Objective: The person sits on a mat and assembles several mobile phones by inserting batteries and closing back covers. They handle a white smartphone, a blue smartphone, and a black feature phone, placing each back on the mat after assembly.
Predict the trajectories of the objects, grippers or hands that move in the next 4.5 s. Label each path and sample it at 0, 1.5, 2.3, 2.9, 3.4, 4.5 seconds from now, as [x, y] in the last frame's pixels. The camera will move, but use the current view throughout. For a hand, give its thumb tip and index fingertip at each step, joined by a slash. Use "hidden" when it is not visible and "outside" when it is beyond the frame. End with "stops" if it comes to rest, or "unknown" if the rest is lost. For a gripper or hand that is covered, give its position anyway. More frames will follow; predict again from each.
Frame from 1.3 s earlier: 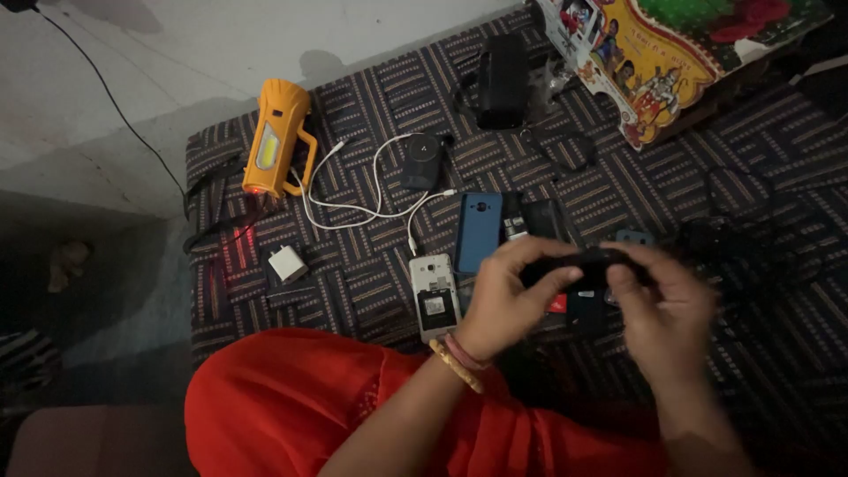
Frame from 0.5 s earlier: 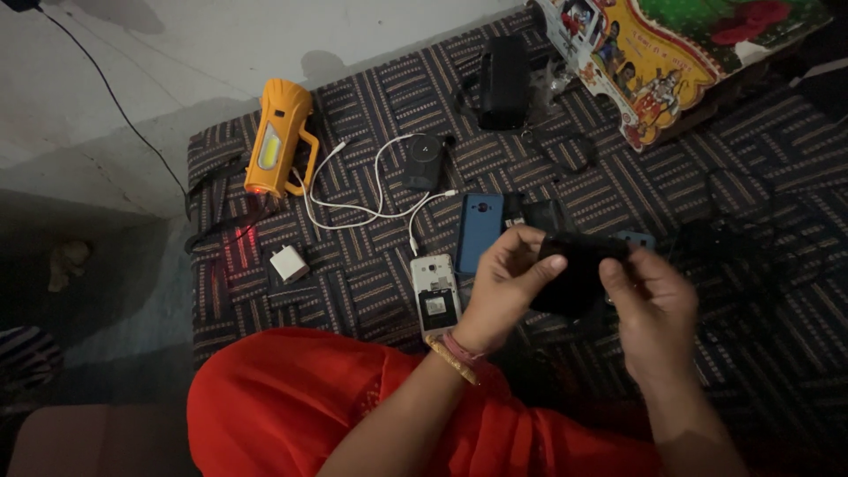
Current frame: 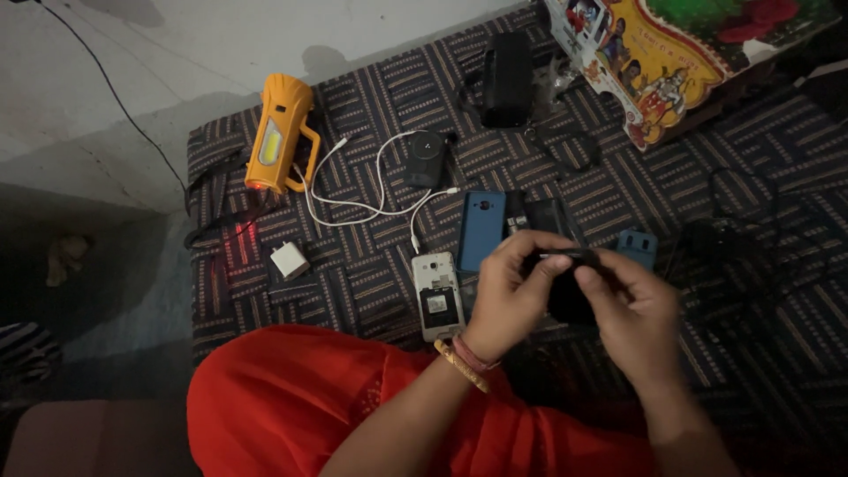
black smartphone: [572, 282] [557, 242] [600, 230] [591, 193] [592, 200] [592, 200]
left hand: [563, 257]/[568, 247] [535, 252]/[530, 253] [515, 243]/[521, 240] [460, 230]/[470, 236] [384, 189]/[394, 189] [452, 276]/[432, 247]
right hand: [580, 273]/[577, 253] [559, 282]/[545, 288] [624, 252]/[620, 252] [630, 224]/[631, 215] [638, 223]/[633, 209] [525, 273]/[516, 263]

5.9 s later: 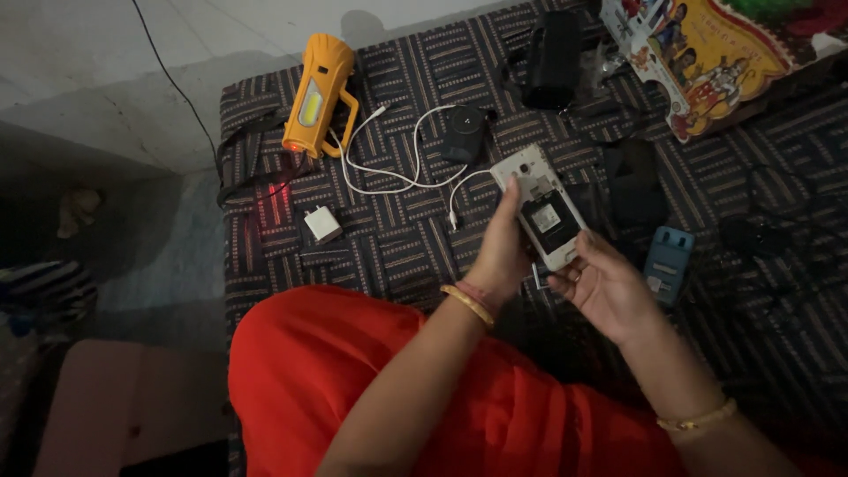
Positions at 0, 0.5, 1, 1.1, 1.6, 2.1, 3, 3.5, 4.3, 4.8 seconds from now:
white Samsung smartphone: [542, 208] [476, 192] [479, 198] [480, 197] [500, 196] [497, 193] [561, 201] [566, 199] [566, 205] [573, 206]
Samsung battery: [545, 276] [545, 276] [545, 276] [545, 276] [545, 276] [565, 260] [623, 213] [594, 229] [584, 246] [582, 250]
left hand: [508, 180]/[543, 194] [427, 171]/[497, 161] [421, 175]/[504, 162] [422, 175]/[505, 163] [453, 160]/[549, 167] [450, 160]/[545, 167] [498, 168]/[593, 192] [491, 174]/[598, 194] [501, 180]/[600, 194] [507, 182]/[602, 196]
right hand: [585, 232]/[560, 229] [531, 309]/[538, 302] [518, 317]/[526, 320] [517, 299]/[525, 302] [546, 288]/[565, 248] [554, 281]/[556, 263] [655, 211]/[656, 194] [619, 229]/[624, 209] [609, 241]/[618, 227] [607, 240]/[610, 222]

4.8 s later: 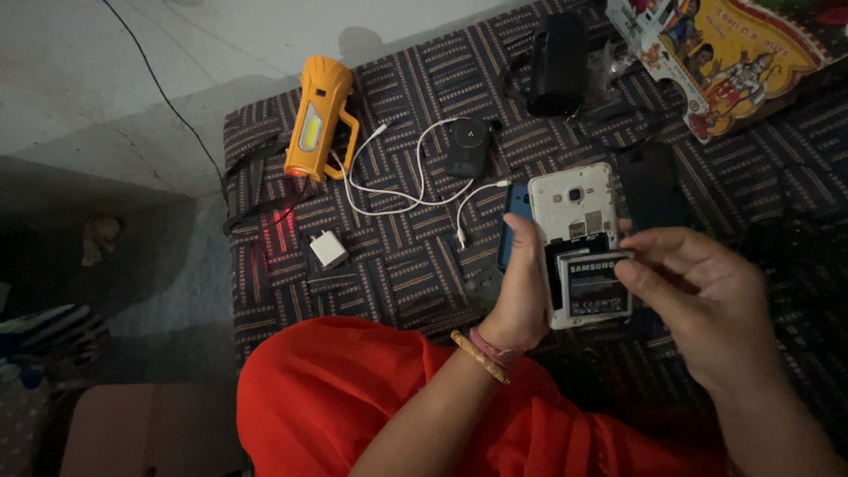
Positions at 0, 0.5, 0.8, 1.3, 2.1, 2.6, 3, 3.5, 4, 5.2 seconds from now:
white Samsung smartphone: [580, 244] [587, 246] [586, 245] [585, 248] [559, 239] [573, 243] [574, 245] [574, 245] [564, 241] [557, 243]
Samsung battery: [595, 284] [594, 282] [591, 277] [588, 277] [564, 261] [577, 268] [578, 270] [577, 270] [565, 265] [554, 266]
left hand: [509, 214]/[615, 218] [522, 216]/[620, 227] [523, 221]/[602, 227] [520, 222]/[600, 222] [479, 211]/[586, 202] [496, 211]/[613, 224] [495, 214]/[615, 228] [503, 220]/[617, 232] [499, 209]/[600, 223] [490, 198]/[599, 217]
right hand: [622, 268]/[624, 248] [618, 263]/[617, 248] [613, 260]/[616, 241] [603, 261]/[611, 238] [582, 297]/[636, 197] [572, 298]/[588, 226] [567, 300]/[585, 227] [562, 300]/[580, 236] [561, 293]/[580, 243] [577, 283]/[565, 257]

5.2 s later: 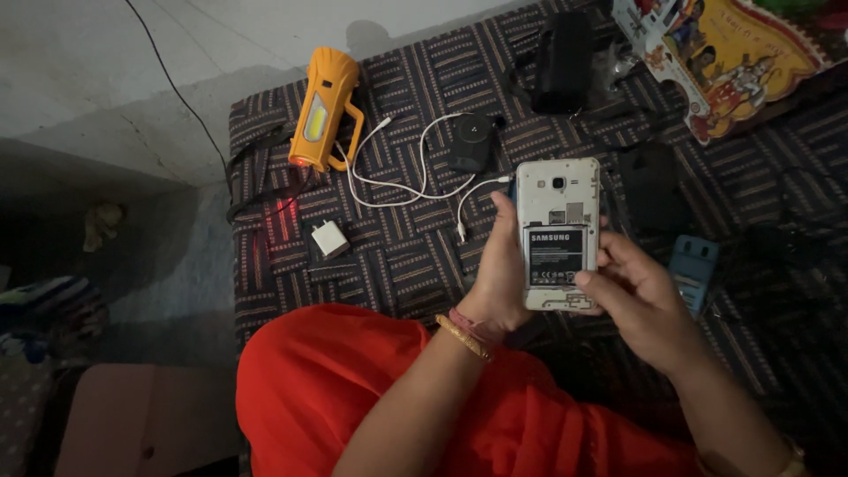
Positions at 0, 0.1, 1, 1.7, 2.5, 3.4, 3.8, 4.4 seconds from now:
white Samsung smartphone: [559, 236] [562, 235] [574, 238] [618, 229] [616, 234] [637, 217] [631, 218] [624, 220]
Samsung battery: [555, 258] [558, 258] [569, 263] [615, 255] [610, 261] [625, 242] [616, 240] [611, 243]
left hand: [494, 190]/[601, 211] [496, 193]/[596, 212] [525, 197]/[602, 209] [598, 238]/[610, 216] [593, 236]/[607, 215] [612, 268]/[612, 207] [597, 259]/[602, 206] [593, 244]/[586, 215]
right hand: [578, 276]/[567, 250] [580, 276]/[568, 255] [601, 255]/[581, 252] [650, 233]/[630, 224] [636, 234]/[623, 238] [650, 226]/[637, 214] [615, 244]/[625, 214] [620, 243]/[623, 216]

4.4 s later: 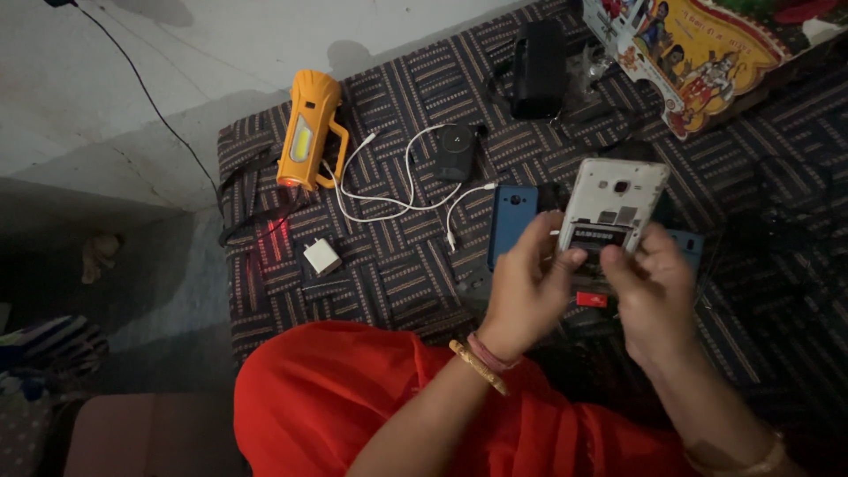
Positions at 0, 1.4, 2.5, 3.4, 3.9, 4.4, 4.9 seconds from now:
white Samsung smartphone: [607, 225] [498, 209] [511, 222] [518, 224] [518, 226] [511, 233] [516, 235]
Samsung battery: [596, 249] [504, 226] [521, 237] [527, 241] [526, 243] [521, 250] hidden
dark grey phone back cover: hidden [517, 326] [571, 206] [578, 197] [573, 201] [535, 229] [530, 231]
left hand: [578, 251]/[570, 223] [484, 215]/[493, 190] [469, 210]/[526, 193] [471, 211]/[530, 195] [471, 211]/[530, 196] [478, 209]/[545, 200] [486, 216]/[549, 205]
right hand: [605, 248]/[607, 222] [538, 322]/[542, 319] [614, 241]/[621, 220] [621, 239]/[629, 217] [609, 250]/[616, 227] [542, 294]/[552, 258] [527, 305]/[536, 263]

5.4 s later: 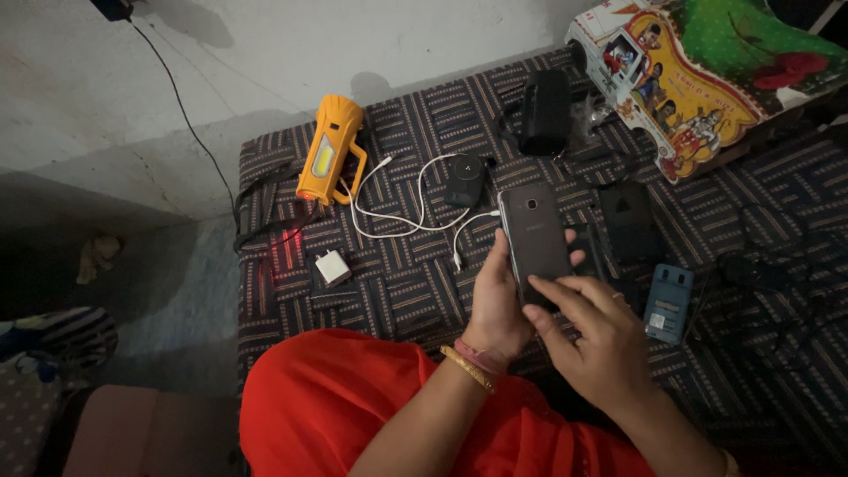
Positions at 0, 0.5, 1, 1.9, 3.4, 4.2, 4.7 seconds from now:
white Samsung smartphone: [533, 248] [542, 254] [592, 280] [598, 279] [591, 276] [572, 272] [567, 268]
dark grey phone back cover: [538, 245] [546, 254] [594, 283] [601, 285] [590, 286] [573, 286] [569, 283]
left hand: [494, 232]/[554, 223] [545, 238]/[566, 227] [594, 281]/[610, 271] [591, 284]/[600, 265] [570, 261]/[566, 261] [545, 252]/[549, 247] [539, 248]/[540, 243]
right hand: [529, 312]/[536, 280] [606, 258]/[607, 243] [636, 251]/[628, 223] [631, 258]/[620, 242] [598, 283]/[598, 265] [598, 287]/[585, 261] [590, 280]/[581, 255]

